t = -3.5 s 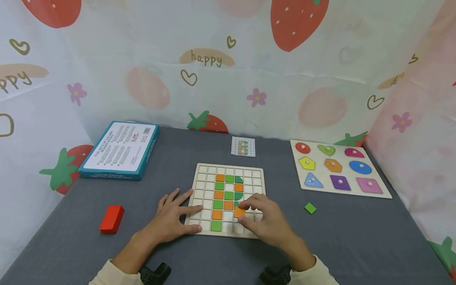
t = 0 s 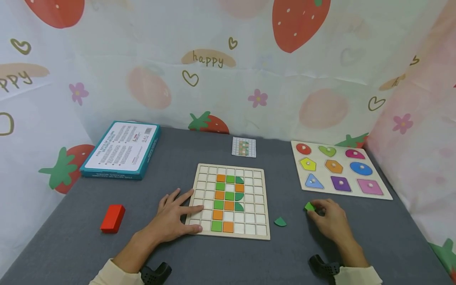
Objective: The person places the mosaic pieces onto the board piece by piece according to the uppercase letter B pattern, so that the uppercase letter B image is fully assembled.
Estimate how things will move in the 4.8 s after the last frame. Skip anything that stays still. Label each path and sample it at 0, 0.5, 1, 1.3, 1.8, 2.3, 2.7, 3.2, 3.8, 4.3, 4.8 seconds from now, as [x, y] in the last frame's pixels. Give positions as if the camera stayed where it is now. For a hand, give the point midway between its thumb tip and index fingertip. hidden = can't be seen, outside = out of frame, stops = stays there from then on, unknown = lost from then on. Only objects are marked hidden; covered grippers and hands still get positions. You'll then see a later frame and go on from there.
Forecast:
light green square mosaic tile: [309, 207] [303, 199] [286, 196] [272, 198] [251, 201] [242, 208] [240, 213] [239, 216] stops
right hand: [302, 203] [294, 196] [279, 194] [266, 196] [246, 199] [237, 205] [235, 209] [235, 210] [261, 204] [274, 212] [273, 215]

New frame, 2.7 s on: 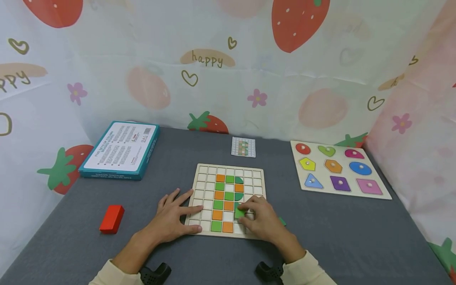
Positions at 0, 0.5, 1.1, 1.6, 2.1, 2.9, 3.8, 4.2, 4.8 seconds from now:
dark green quarter-circle mosaic tile: [282, 222] [282, 222] [280, 222] [278, 222] [280, 222] [281, 221] [257, 220] [243, 222] hidden
right hand: [234, 209] [235, 210] [261, 204] [273, 212] [272, 215] [271, 217] [248, 216] [236, 218] unknown

